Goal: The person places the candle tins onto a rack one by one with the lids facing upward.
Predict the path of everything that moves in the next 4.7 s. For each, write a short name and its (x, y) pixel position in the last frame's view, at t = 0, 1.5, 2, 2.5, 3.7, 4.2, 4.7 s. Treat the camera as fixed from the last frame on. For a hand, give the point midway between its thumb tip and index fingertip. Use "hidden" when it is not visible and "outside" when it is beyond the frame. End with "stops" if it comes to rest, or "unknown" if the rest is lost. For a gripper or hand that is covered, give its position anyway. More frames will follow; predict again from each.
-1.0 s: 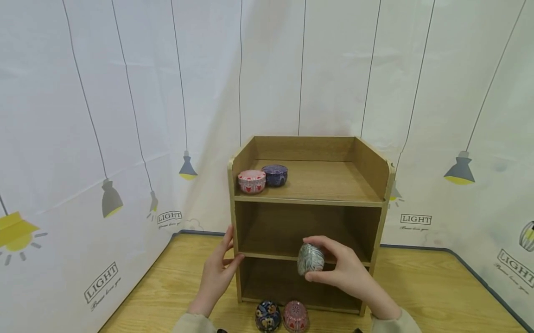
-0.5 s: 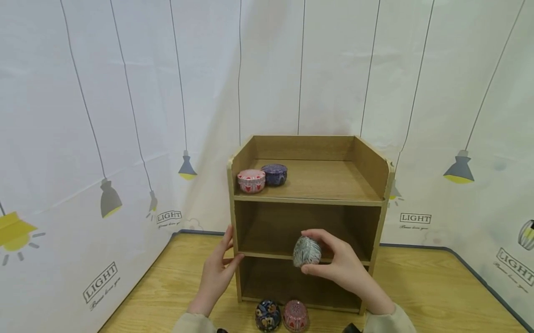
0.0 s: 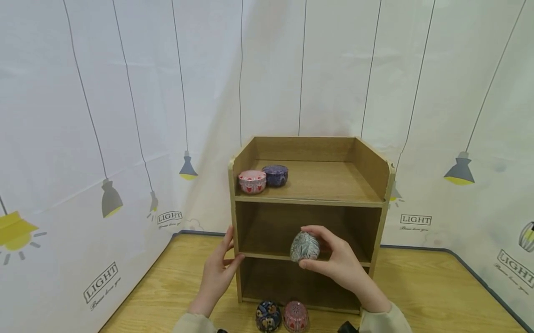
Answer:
green and white leaf-patterned candle tin: (305, 248) (303, 230) (302, 225) (302, 217) (302, 197) (300, 188) (299, 186)
right hand: (300, 240) (300, 225) (301, 219) (301, 214) (302, 195) (299, 187) (299, 183)

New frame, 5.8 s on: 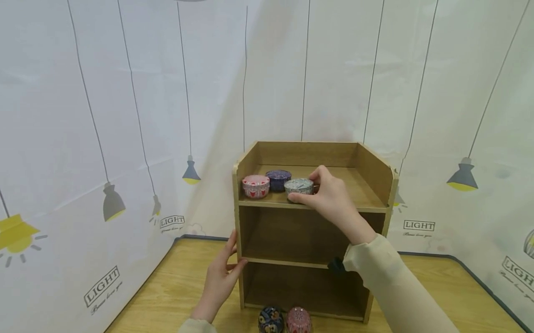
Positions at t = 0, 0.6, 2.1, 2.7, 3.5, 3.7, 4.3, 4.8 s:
right hand: (298, 188) (297, 187) (315, 190) (336, 225) (318, 271) (310, 280) (299, 299) (295, 304)

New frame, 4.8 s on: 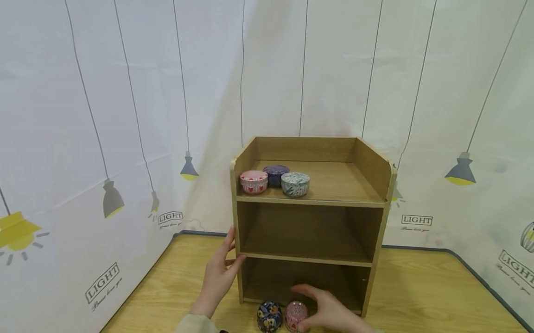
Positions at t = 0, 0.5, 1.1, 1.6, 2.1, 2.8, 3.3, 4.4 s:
pink heart-patterned candle tin: (297, 315) (297, 315) (297, 316) (299, 315) (301, 313) (301, 309) (302, 307) (303, 296)

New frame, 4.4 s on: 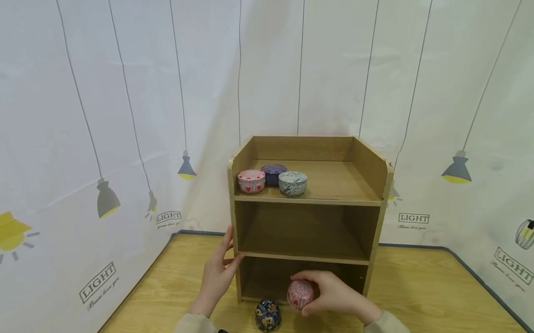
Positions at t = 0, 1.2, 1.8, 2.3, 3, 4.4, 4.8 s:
pink heart-patterned candle tin: (300, 294) (299, 290) (299, 287) (298, 286) (300, 283) (303, 271) (304, 264)
right hand: (295, 288) (293, 283) (293, 279) (292, 277) (292, 274) (296, 266) (296, 259)

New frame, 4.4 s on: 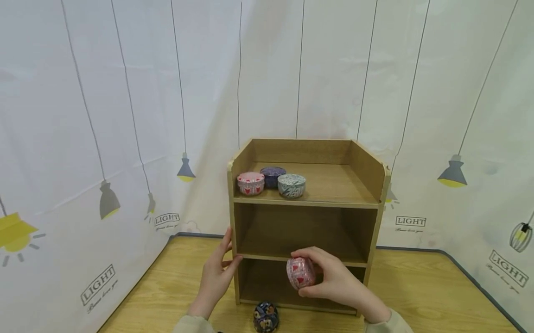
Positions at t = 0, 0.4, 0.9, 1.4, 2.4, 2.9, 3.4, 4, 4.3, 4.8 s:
pink heart-patterned candle tin: (301, 273) (302, 266) (302, 260) (303, 254) (307, 245) (308, 241) (308, 237) (310, 232) (312, 229) (314, 223)
right hand: (294, 268) (295, 261) (295, 254) (296, 248) (301, 241) (302, 237) (303, 234) (306, 229) (308, 227) (312, 222)

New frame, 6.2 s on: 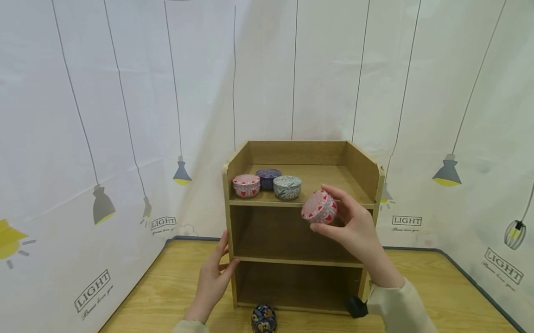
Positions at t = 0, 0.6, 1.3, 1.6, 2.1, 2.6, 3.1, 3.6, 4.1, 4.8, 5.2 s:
pink heart-patterned candle tin: (320, 208) (321, 202) (325, 194) (326, 191) (325, 187) (324, 186) (323, 186) (323, 186) (323, 186) (319, 185) (316, 184)
right hand: (316, 205) (317, 199) (322, 192) (323, 188) (323, 184) (321, 183) (320, 182) (320, 181) (320, 181) (317, 182) (314, 180)

